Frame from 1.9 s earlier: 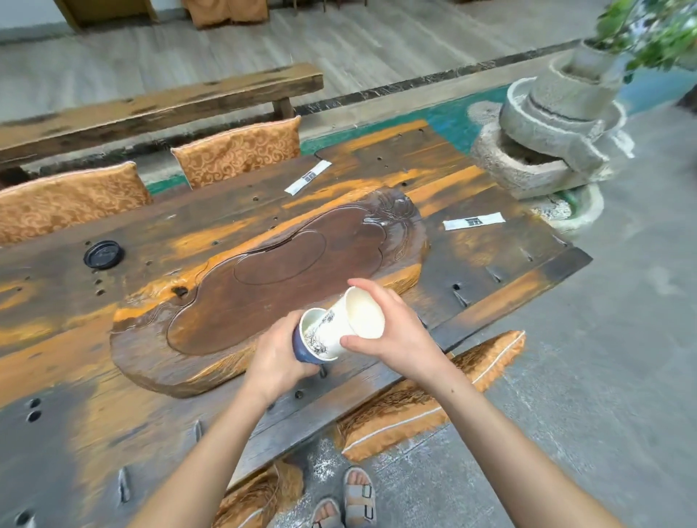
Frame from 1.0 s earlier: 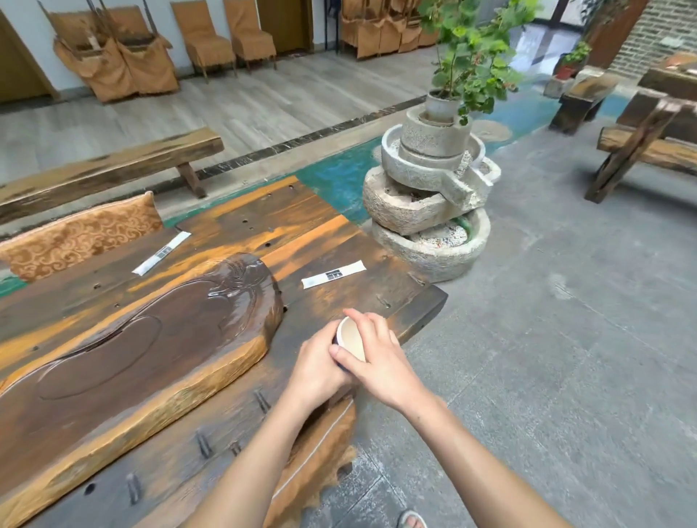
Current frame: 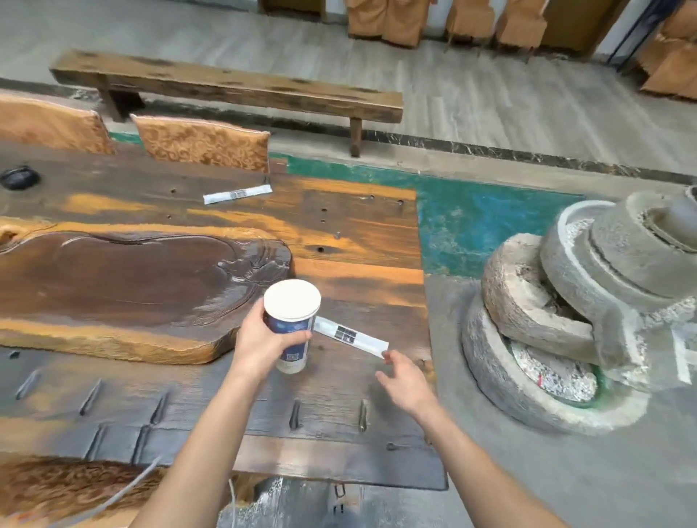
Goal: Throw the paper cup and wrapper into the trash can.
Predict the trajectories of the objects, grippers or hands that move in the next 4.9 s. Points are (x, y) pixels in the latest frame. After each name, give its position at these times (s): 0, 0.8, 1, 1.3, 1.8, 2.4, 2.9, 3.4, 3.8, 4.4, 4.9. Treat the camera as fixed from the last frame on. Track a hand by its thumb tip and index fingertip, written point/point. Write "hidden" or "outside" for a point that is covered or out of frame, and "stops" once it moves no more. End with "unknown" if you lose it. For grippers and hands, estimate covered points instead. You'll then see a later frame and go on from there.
blue paper cup: (291, 330) (385, 284) (415, 247) (404, 210) (330, 157) (324, 123) (297, 132) (275, 154) (268, 135) (154, 40) (45, 43)
white paper cup: (292, 300) (371, 266) (401, 229) (388, 193) (310, 145) (306, 115) (282, 128) (265, 157) (259, 139) (140, 35) (18, 34)
long white wrapper: (348, 336) (404, 303) (428, 262) (420, 210) (363, 166) (322, 128) (276, 145) (223, 191) (230, 199) (129, 84) (49, 69)
long white wrapper: (237, 194) (237, 194) (237, 194) (237, 194) (237, 194) (237, 194) (237, 194) (237, 194) (239, 180) (131, 67) (58, 50)
left hand: (311, 339)/(284, 298) (407, 288)/(363, 268) (432, 252)/(395, 229) (418, 210)/(381, 194) (341, 151)/(307, 152) (327, 111)/(303, 127) (296, 125)/(280, 134) (271, 148)/(265, 161) (262, 131)/(262, 143) (151, 35)/(142, 40) (41, 34)/(18, 44)
right hand: (379, 374)/(385, 357) (434, 311)/(431, 302) (457, 275)/(440, 264) (434, 216)/(433, 213) (371, 159)/(370, 164) (331, 118)/(328, 121) (285, 138)/(282, 142) (232, 187)/(226, 184) (232, 186)/(227, 188) (133, 68)/(134, 76) (41, 51)/(54, 57)

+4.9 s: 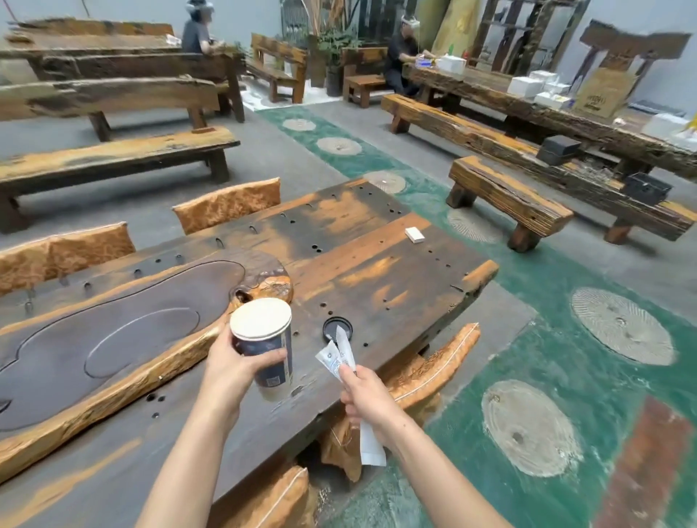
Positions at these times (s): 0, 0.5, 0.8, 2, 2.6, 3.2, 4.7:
blue paper cup: (266, 351) (305, 283) (309, 283) (326, 305) (401, 258) (494, 222) (443, 213)
white paper cup: (261, 319) (302, 260) (303, 263) (318, 289) (397, 240) (490, 208) (433, 203)
long white wrapper: (342, 372) (371, 319) (376, 310) (371, 316) (449, 267) (513, 234) (452, 205)
long white wrapper: (358, 394) (378, 328) (384, 315) (378, 319) (457, 272) (523, 237) (460, 206)
black cup lid: (337, 330) (337, 330) (337, 330) (352, 315) (429, 267) (497, 234) (449, 214)
left hand: (289, 354)/(252, 316) (324, 287)/(294, 259) (327, 284)/(294, 263) (344, 307)/(308, 287) (417, 264)/(390, 237) (506, 228)/(485, 207) (453, 213)/(431, 206)
right hand: (341, 367)/(336, 380) (372, 321)/(365, 319) (363, 310)/(370, 317) (365, 315)/(366, 320) (445, 272)/(438, 266) (509, 235)/(501, 232) (458, 214)/(451, 215)

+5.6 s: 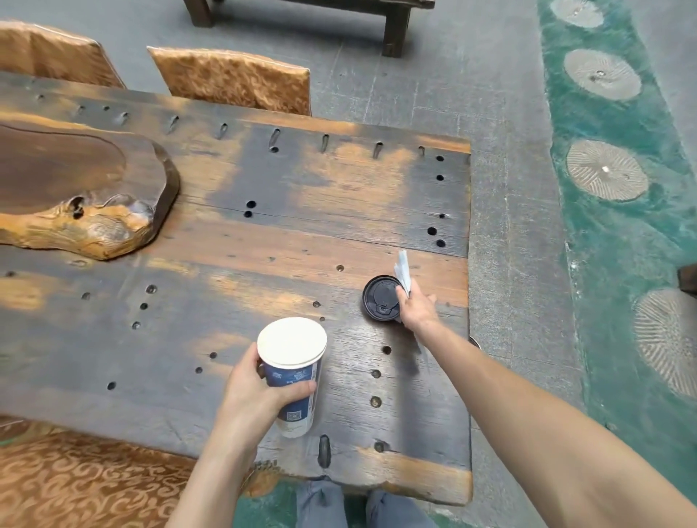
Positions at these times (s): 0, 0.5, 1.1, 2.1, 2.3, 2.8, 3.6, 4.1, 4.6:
blue paper cup: (292, 379) (287, 380) (323, 341) (593, 402) (569, 410) (517, 375) (438, 387) (466, 376) (464, 370)
white paper cup: (292, 342) (285, 345) (323, 304) (584, 354) (559, 358) (503, 351) (430, 376) (465, 363) (470, 362)
long white wrapper: (404, 283) (380, 291) (415, 277) outside outside (562, 330) (449, 363) (484, 378) hidden
long white wrapper: (407, 290) (388, 298) (425, 285) outside outside (565, 341) (451, 371) (482, 384) hidden
black cup lid: (383, 298) (369, 316) (390, 298) (661, 364) (644, 363) (532, 339) (431, 362) (445, 363) (464, 364)
left hand: (314, 394)/(289, 340) (307, 393)/(281, 347) (343, 354)/(319, 306) (629, 408)/(570, 351) (600, 407)/(551, 368) (538, 369)/(489, 357) (450, 389)/(425, 378) (482, 385)/(456, 361) (469, 397)/(441, 372)
right hand: (400, 287)/(403, 281) (382, 299)/(387, 291) (404, 282)/(413, 269) (680, 353)/(663, 324) (663, 355)/(653, 333) (546, 334)/(544, 326) (441, 360)/(450, 362) (470, 346)/(467, 354) (484, 359)/(476, 355)

